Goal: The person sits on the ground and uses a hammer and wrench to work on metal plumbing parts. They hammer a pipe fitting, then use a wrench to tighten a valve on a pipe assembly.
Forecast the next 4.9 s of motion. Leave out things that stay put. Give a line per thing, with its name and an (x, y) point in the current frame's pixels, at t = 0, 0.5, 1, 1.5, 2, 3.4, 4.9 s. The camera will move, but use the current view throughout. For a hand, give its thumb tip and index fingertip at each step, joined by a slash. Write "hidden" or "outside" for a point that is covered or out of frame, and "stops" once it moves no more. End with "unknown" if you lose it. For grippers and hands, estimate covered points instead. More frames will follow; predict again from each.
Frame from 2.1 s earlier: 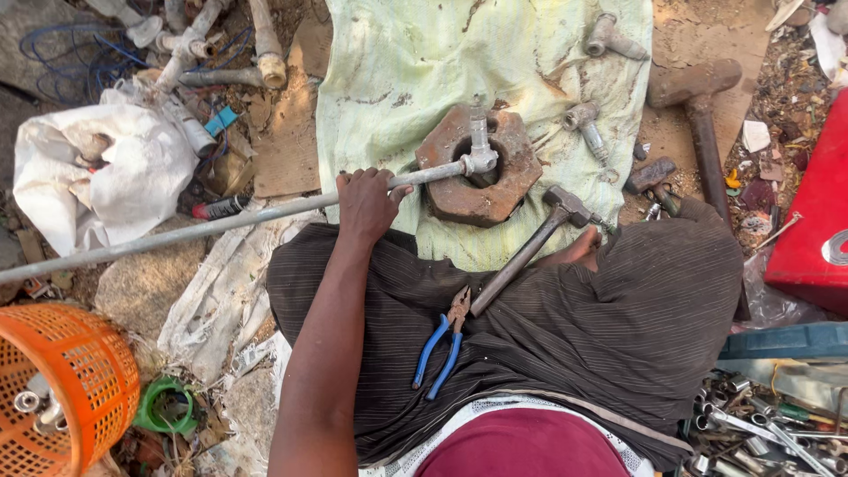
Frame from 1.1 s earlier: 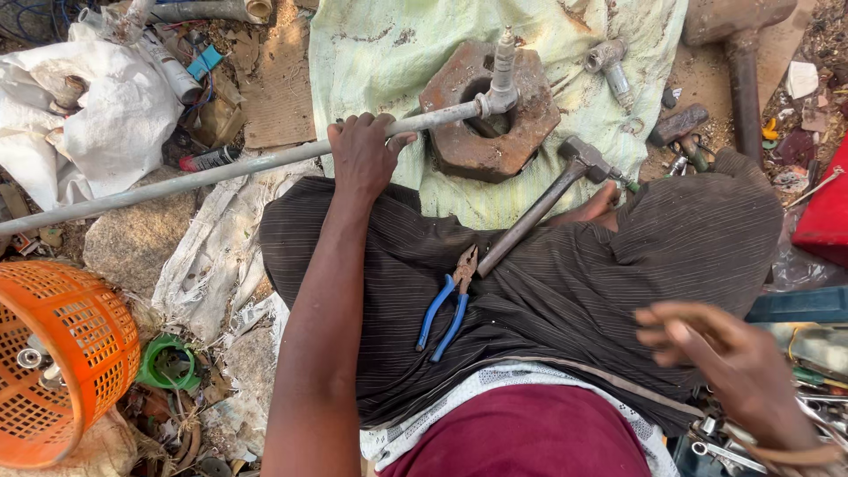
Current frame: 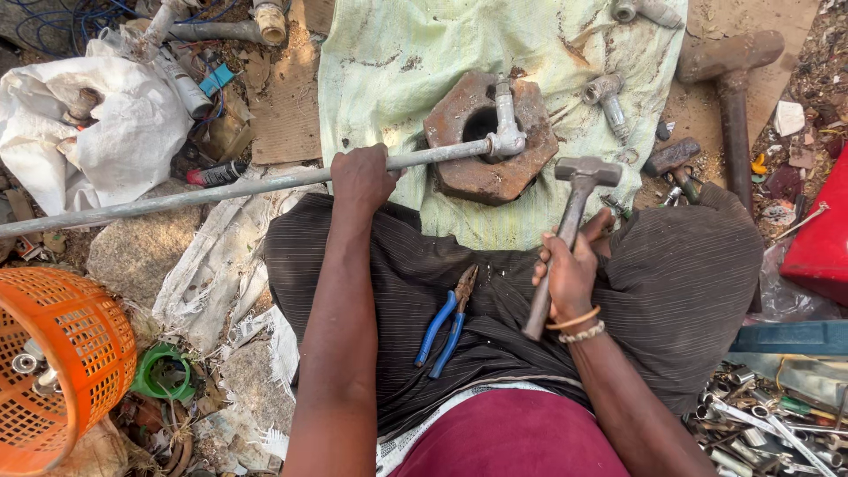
long gray metal pipe: (245, 188) (246, 185) (239, 199) (239, 196) (239, 201) (238, 205) (242, 186)
silver elbow tap fitting: (506, 129) (506, 125) (491, 128) (489, 124) (485, 127) (483, 131) (523, 145)
small steel-handled hammer: (570, 228) (538, 190) (616, 151) (643, 144) (557, 178) (681, 150) (560, 235)
left hand: (405, 171)/(380, 167) (380, 169)/(376, 174) (367, 166)/(363, 174) (369, 168)/(363, 173) (367, 168)/(363, 174) (368, 174)/(358, 173) (366, 161)/(358, 164)
right hand: (549, 234)/(550, 229) (527, 220)/(549, 184) (563, 184)/(593, 161) (561, 189)/(577, 187) (514, 213)/(529, 210) (566, 193)/(580, 192) (539, 250)/(543, 248)

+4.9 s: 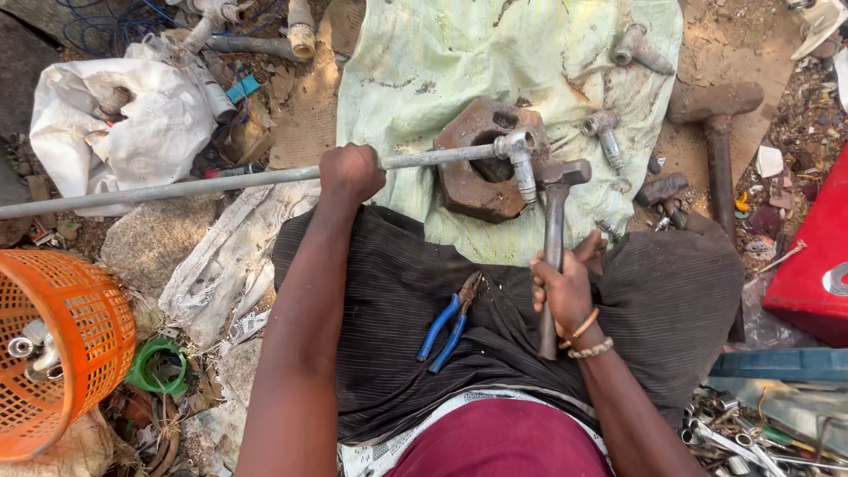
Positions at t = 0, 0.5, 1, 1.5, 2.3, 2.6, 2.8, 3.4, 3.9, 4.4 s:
long gray metal pipe: (249, 180) (261, 171) (272, 164) (254, 156) (241, 142) (241, 157) (243, 153) (267, 160) (252, 192) (292, 122)
silver elbow tap fitting: (519, 159) (537, 145) (536, 157) (509, 159) (501, 157) (498, 164) (500, 163) (490, 152) stops
small steel-handled hammer: (554, 238) (721, 163) (726, 136) (688, 157) (533, 178) (664, 139) (547, 188) (567, 214) (560, 232) (560, 232)
left hand: (371, 164)/(363, 167) (390, 162)/(386, 165) (391, 159)/(385, 163) (363, 154)/(360, 155) (358, 154)/(352, 152) (357, 155)/(353, 154) (355, 155)/(350, 153) (364, 155)/(360, 157) (395, 204)/(389, 201) (469, 262)/(461, 263)
right hand: (534, 252)/(537, 251) (641, 205)/(658, 192) (647, 185)/(643, 195) (649, 193)/(639, 210) (532, 195)/(538, 217) (616, 187)/(607, 215) (541, 203)/(545, 221) (543, 215)/(545, 217) (457, 232)/(484, 202) (532, 322)/(527, 326)

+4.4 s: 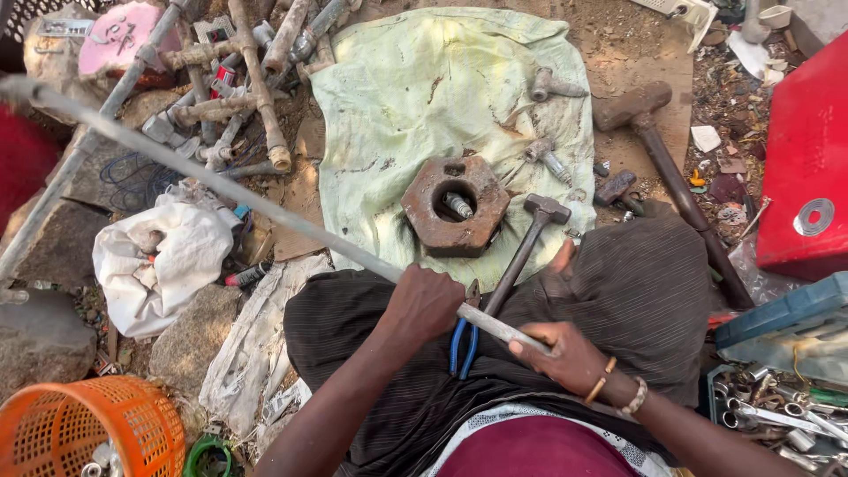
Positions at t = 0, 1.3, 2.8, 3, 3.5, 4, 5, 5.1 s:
silver elbow tap fitting: (457, 204) (457, 204) (461, 198) (456, 220) (486, 242) (482, 245) (486, 256) (485, 255)
left hand: (448, 301)/(441, 304) (411, 317)/(395, 304) (460, 196)/(454, 185) (439, 218)/(436, 213) (453, 255)/(455, 239) (484, 271)/(479, 252) (483, 267)/(473, 246) (487, 269)/(476, 257)
right hand: (513, 343)/(517, 351) (468, 372)/(465, 344) (481, 303)/(487, 299) (490, 272)/(495, 257) (503, 252)/(497, 245) stops

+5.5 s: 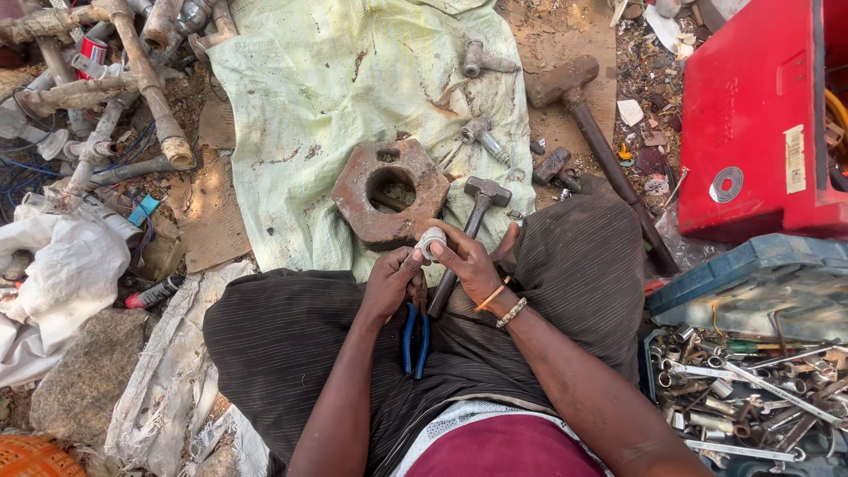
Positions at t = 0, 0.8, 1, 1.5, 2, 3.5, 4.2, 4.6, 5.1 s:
silver elbow tap fitting: (429, 244) (428, 243) (428, 243) (429, 246) (428, 246) (354, 232) stops
small steel-handled hammer: (470, 228) (470, 228) (470, 228) (470, 228) (470, 228) (485, 235) (397, 202) (524, 191) (529, 157)
left hand: (418, 251)/(424, 269) (416, 250)/(431, 266) (415, 249)/(432, 268) (417, 248)/(433, 279) (416, 245)/(433, 279) (367, 256)/(347, 254) (360, 251)/(348, 253) (362, 255)/(353, 257) (355, 253)/(349, 256)
right hand: (436, 248)/(430, 224) (441, 250)/(436, 224) (439, 252)/(437, 225) (438, 250)/(441, 229) (436, 248)/(443, 228) (468, 232)/(474, 235) (400, 265)/(409, 238) (415, 248)/(427, 235) (432, 209)/(450, 193)

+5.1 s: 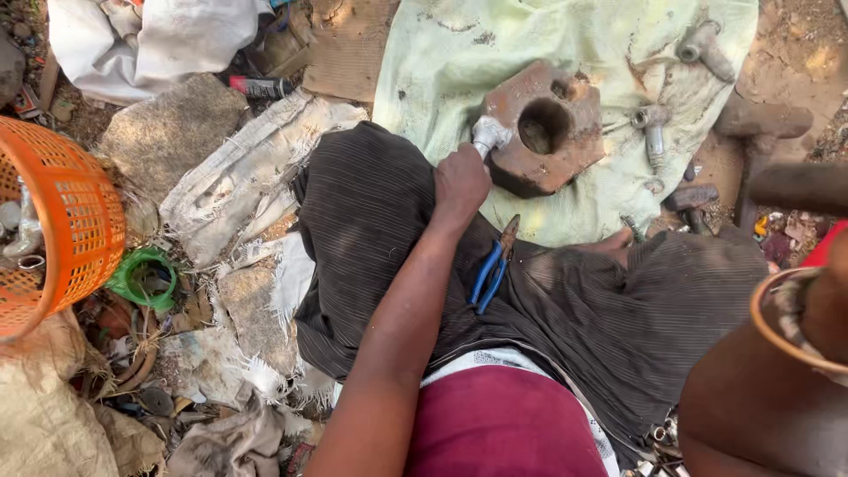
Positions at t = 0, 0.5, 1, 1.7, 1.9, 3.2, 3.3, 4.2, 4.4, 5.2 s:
small steel-handled hammer: (802, 186) (802, 183) (545, 170) (596, 167) hidden hidden hidden (546, 174) (721, 116) (598, 161)
right hand: (654, 174)/(684, 171) (659, 192)/(679, 200) (533, 219)/(551, 217) (561, 217)/(578, 225) (684, 187)/(700, 194) (703, 209)/(719, 216) (655, 212)/(669, 218) (519, 239)/(533, 242) (622, 215)/(645, 227) (649, 209)/(666, 217)

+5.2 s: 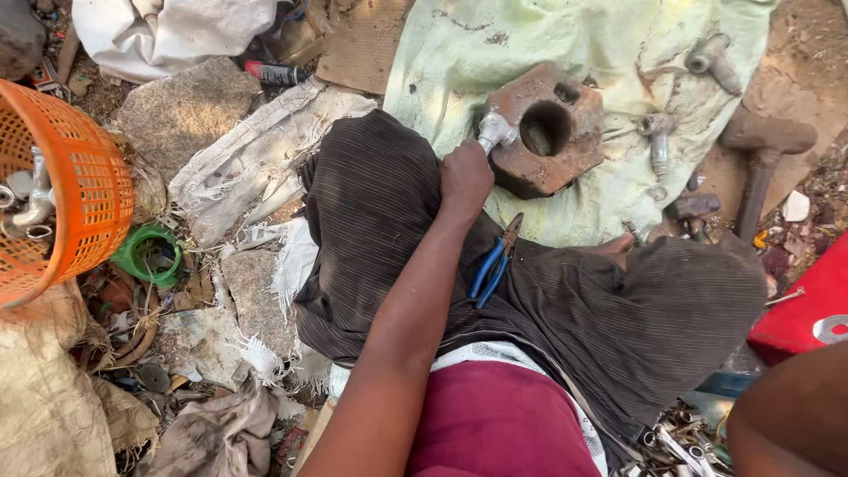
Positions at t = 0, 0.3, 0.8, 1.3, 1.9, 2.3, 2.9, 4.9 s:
silver elbow tap fitting: (494, 131) (500, 117) (522, 154) (531, 150) (711, 195) (722, 188) stops
small steel-handled hammer: (608, 171) (580, 179) (626, 218) (599, 222) (581, 225) stops
left hand: (477, 159)/(472, 156) (484, 157)/(476, 150) (525, 198)/(529, 190) (539, 193)/(540, 191) (489, 103)/(478, 114) outside outside outside
right hand: (659, 223)/(675, 232) (533, 233)/(546, 236) (599, 210)/(611, 223) (598, 211)/(602, 214) (766, 182)/(746, 183) (689, 208)/(691, 201) (682, 201)/(681, 196) (659, 191)/(657, 191)

